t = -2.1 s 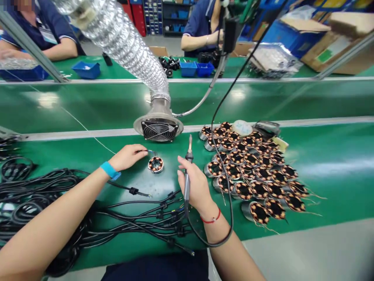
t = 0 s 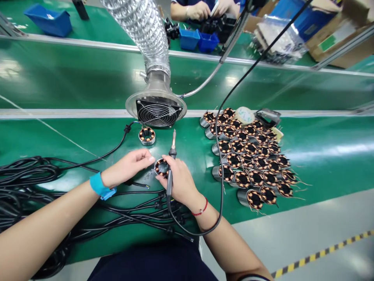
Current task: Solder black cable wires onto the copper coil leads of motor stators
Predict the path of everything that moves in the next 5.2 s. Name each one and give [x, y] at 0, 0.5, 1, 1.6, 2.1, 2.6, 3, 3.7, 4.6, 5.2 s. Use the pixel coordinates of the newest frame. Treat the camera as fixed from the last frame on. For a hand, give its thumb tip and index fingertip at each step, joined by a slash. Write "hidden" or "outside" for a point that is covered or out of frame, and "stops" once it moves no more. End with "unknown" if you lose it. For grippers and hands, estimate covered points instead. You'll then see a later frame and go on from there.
soldering iron: [171, 169] [169, 171] [169, 171] [185, 166] [183, 173] [179, 176] [177, 176] [174, 180] [196, 183] [196, 187]
copper-wound motor stator: [162, 167] [160, 169] [161, 170] [172, 163] stops
black power cable: [126, 183] [126, 183] [126, 183] [133, 178] [146, 173] [139, 172] [133, 186] [136, 186] [144, 159] [145, 159]
thin silver solder wire: [50, 127] [50, 127] [50, 127] [50, 127] [50, 127] [77, 127] [67, 138] [63, 135] [81, 142] [88, 141]
left hand: [158, 159]/[150, 166] [154, 157]/[155, 160] [154, 161]/[150, 167] [135, 180]/[136, 180] [156, 173]/[152, 175] [152, 170]/[150, 173] [144, 155]/[145, 160] [155, 175]/[152, 189] [155, 159]/[154, 163] [154, 159]/[153, 162]
right hand: [159, 176]/[162, 156] [159, 179]/[158, 160] [158, 180]/[158, 160] [179, 171]/[178, 147] [167, 173]/[173, 154] [160, 171]/[169, 152] [156, 173]/[163, 155] [158, 180]/[161, 163] [184, 177]/[183, 164] [184, 181]/[181, 172]

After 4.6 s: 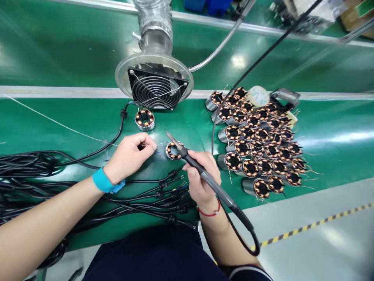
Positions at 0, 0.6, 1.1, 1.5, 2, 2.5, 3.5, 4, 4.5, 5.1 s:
soldering iron: [205, 175] [204, 179] [204, 179] [203, 179] [204, 178] [204, 176] [204, 155] [185, 154] [184, 154] [203, 174]
thin silver solder wire: [64, 126] [74, 126] [75, 128] [76, 128] [77, 129] [76, 128] [43, 110] [40, 122] [69, 118] [74, 127]
right hand: [190, 168]/[189, 152] [189, 172]/[186, 161] [189, 172]/[186, 161] [189, 172]/[185, 162] [193, 173]/[189, 162] [193, 171]/[191, 159] [190, 146]/[187, 133] [171, 157]/[169, 135] [167, 150]/[172, 129] [189, 166]/[191, 148]

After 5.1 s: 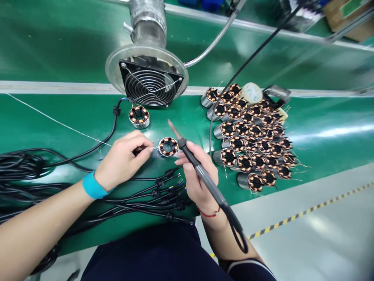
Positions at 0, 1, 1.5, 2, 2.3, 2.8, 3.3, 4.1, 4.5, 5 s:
soldering iron: [200, 170] [199, 185] [200, 183] [179, 161] [176, 159] [179, 157] [176, 155] [202, 190] stops
thin silver solder wire: [61, 125] [80, 133] [80, 133] [73, 130] [66, 128] [66, 119] [67, 134] [81, 139] stops
right hand: [185, 163]/[187, 144] [180, 178]/[185, 170] [184, 175]/[188, 166] [168, 152]/[166, 132] [166, 151]/[166, 131] [163, 151]/[166, 130] [165, 149]/[163, 132] [187, 183]/[187, 174] stops

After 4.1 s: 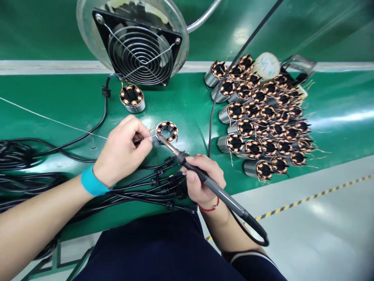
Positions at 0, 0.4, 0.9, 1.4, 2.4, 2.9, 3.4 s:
soldering iron: [205, 178] [203, 178] [205, 179] [200, 152] [174, 142] stops
copper-wound motor stator: [167, 132] [167, 132] [167, 132] [167, 132] [164, 137] [165, 135] [166, 140]
black power cable: [137, 140] [136, 139] [136, 138] [136, 139] [132, 144] [143, 140] [149, 141]
thin silver solder wire: [58, 122] [58, 121] [58, 121] [49, 119] outside stops
left hand: [146, 138]/[147, 141] [147, 138]/[147, 140] [147, 137]/[146, 140] [146, 137]/[146, 140] [152, 135]/[149, 138] [156, 139]/[152, 144] [160, 143]/[154, 154]
right hand: [187, 171]/[186, 160] [187, 172]/[186, 159] [187, 172]/[187, 160] [181, 144]/[179, 119] [162, 145]/[158, 120] [162, 143]/[158, 118] [163, 136]/[157, 121]

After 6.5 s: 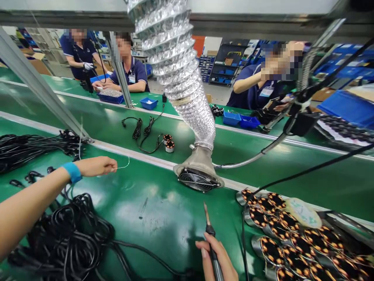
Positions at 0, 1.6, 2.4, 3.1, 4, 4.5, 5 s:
soldering iron: [213, 248] outside outside outside outside outside [214, 234]
copper-wound motor stator: hidden outside outside outside [222, 255] [219, 248] [206, 238]
thin silver solder wire: [120, 166] [127, 176] stops
bunch of black power cables: [67, 238] [71, 240] [78, 240] [93, 258] [105, 267] stops
left hand: [115, 167]/[114, 170] outside outside [170, 279]/[164, 275] [178, 239]/[177, 238] [175, 237]/[177, 238] [177, 230]/[171, 233]
right hand: [204, 249]/[203, 234] [220, 248]/[222, 234] [237, 257]/[238, 239] outside outside/[224, 259] outside/[239, 263] [203, 234]/[210, 221]

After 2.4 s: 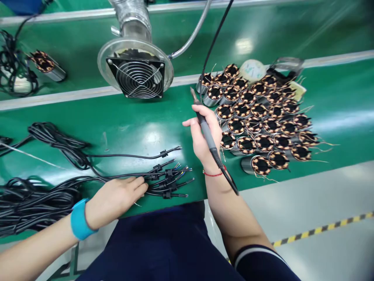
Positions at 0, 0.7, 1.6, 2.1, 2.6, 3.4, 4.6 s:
soldering iron: [208, 136] [299, 154] [195, 137] [210, 129] [177, 122] [170, 140] [173, 138]
copper-wound motor stator: [227, 141] [227, 141] [185, 130] [182, 128] [171, 128] [160, 142] [161, 138]
bunch of black power cables: [73, 195] [87, 194] [94, 191] stops
left hand: [142, 192]/[145, 190] [151, 167]/[148, 169] [146, 142]/[148, 143] [143, 142]/[148, 144] [142, 136]/[139, 142] [155, 130]/[156, 138] [154, 133]/[156, 141]
right hand: [194, 120]/[193, 107] [269, 138]/[280, 112] [190, 141]/[184, 129] [211, 138]/[198, 125] [168, 127]/[171, 114] [161, 154]/[156, 133] [159, 150]/[159, 131]

